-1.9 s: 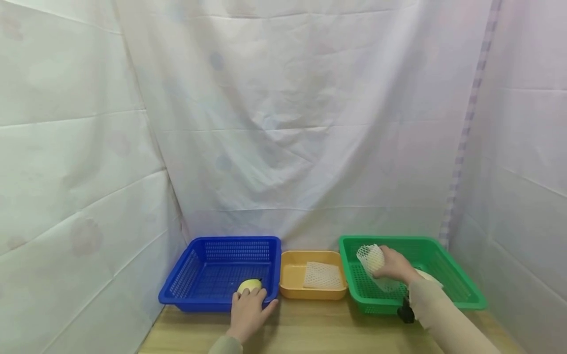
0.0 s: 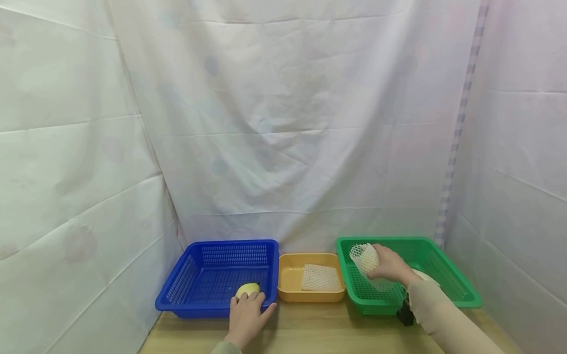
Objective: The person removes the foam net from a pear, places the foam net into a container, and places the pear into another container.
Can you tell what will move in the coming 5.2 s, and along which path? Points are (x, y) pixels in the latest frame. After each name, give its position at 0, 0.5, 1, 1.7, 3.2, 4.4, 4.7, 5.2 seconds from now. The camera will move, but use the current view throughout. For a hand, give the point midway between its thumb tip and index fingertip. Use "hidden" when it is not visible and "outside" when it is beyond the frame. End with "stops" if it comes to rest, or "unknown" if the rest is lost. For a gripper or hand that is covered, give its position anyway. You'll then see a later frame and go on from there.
yellow pear: (369, 262) (366, 263) (363, 263) (350, 267) (317, 304) (315, 323) stops
white foam net: (367, 262) (363, 262) (360, 262) (347, 266) (313, 304) (311, 323) stops
left hand: (270, 305) (270, 305) (271, 305) (271, 305) (272, 302) (271, 304) (271, 306) (292, 311)
right hand: (369, 263) (367, 265) (364, 265) (350, 268) (318, 307) (315, 326) stops

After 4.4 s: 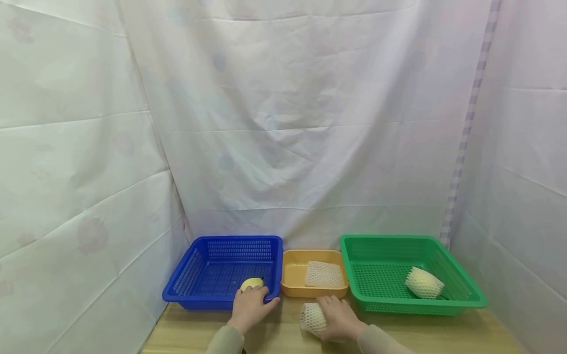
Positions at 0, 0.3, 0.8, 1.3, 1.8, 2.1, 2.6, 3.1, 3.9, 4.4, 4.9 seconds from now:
left hand: (274, 299) (274, 301) (295, 307) (299, 321) (303, 320) (307, 322) (309, 327) (314, 326) (319, 324) (316, 323) (313, 323)

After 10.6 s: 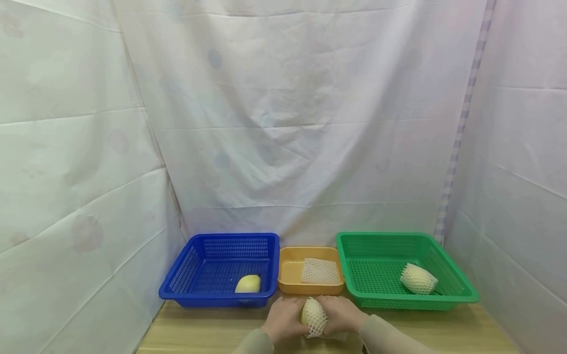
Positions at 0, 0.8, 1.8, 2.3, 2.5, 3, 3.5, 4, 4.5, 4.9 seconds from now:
white foam net: (316, 319) (317, 319) (317, 318) (319, 317) (321, 317) (326, 315) (329, 307) (325, 296) (322, 264) (314, 263)
left hand: (309, 320) (309, 321) (304, 324) (302, 324) stops
right hand: (319, 321) (320, 321) (320, 322) (325, 321) (327, 320) (333, 319) (337, 311) (335, 299) (328, 265) (319, 263)

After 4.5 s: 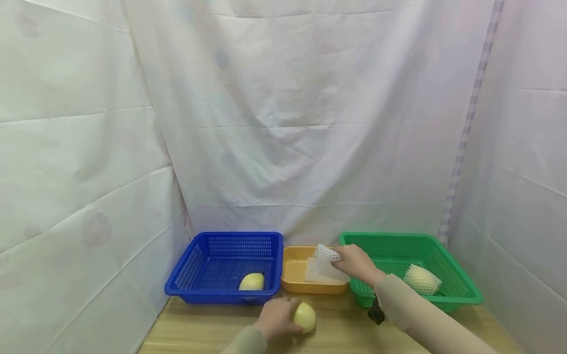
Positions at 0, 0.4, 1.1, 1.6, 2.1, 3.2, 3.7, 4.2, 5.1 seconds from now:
white foam net: (326, 264) (318, 262) (315, 270) (315, 270) (315, 269) (321, 268) (321, 268) (317, 267) (323, 269)
right hand: (331, 265) (323, 262) (321, 271) (320, 267) (320, 260) (311, 283) (312, 279) (317, 272) (353, 291)

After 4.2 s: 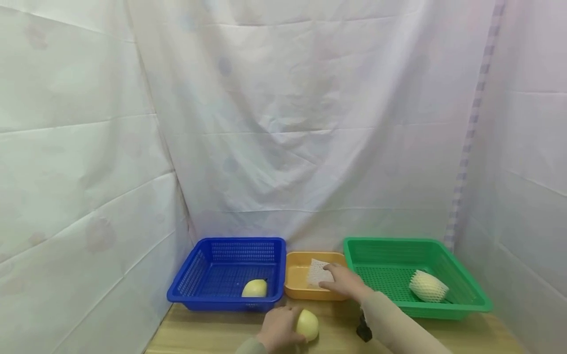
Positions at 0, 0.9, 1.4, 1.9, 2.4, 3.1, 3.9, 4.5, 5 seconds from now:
yellow pear: (307, 325) (308, 326) (309, 325) (309, 317) (303, 309) (291, 291) (268, 274) (251, 270) (242, 270)
left hand: (305, 330) (306, 331) (308, 330) (307, 323) (301, 314) (289, 294) (266, 277) (250, 274) (241, 274)
right hand: (321, 278) (357, 297) (358, 303) stops

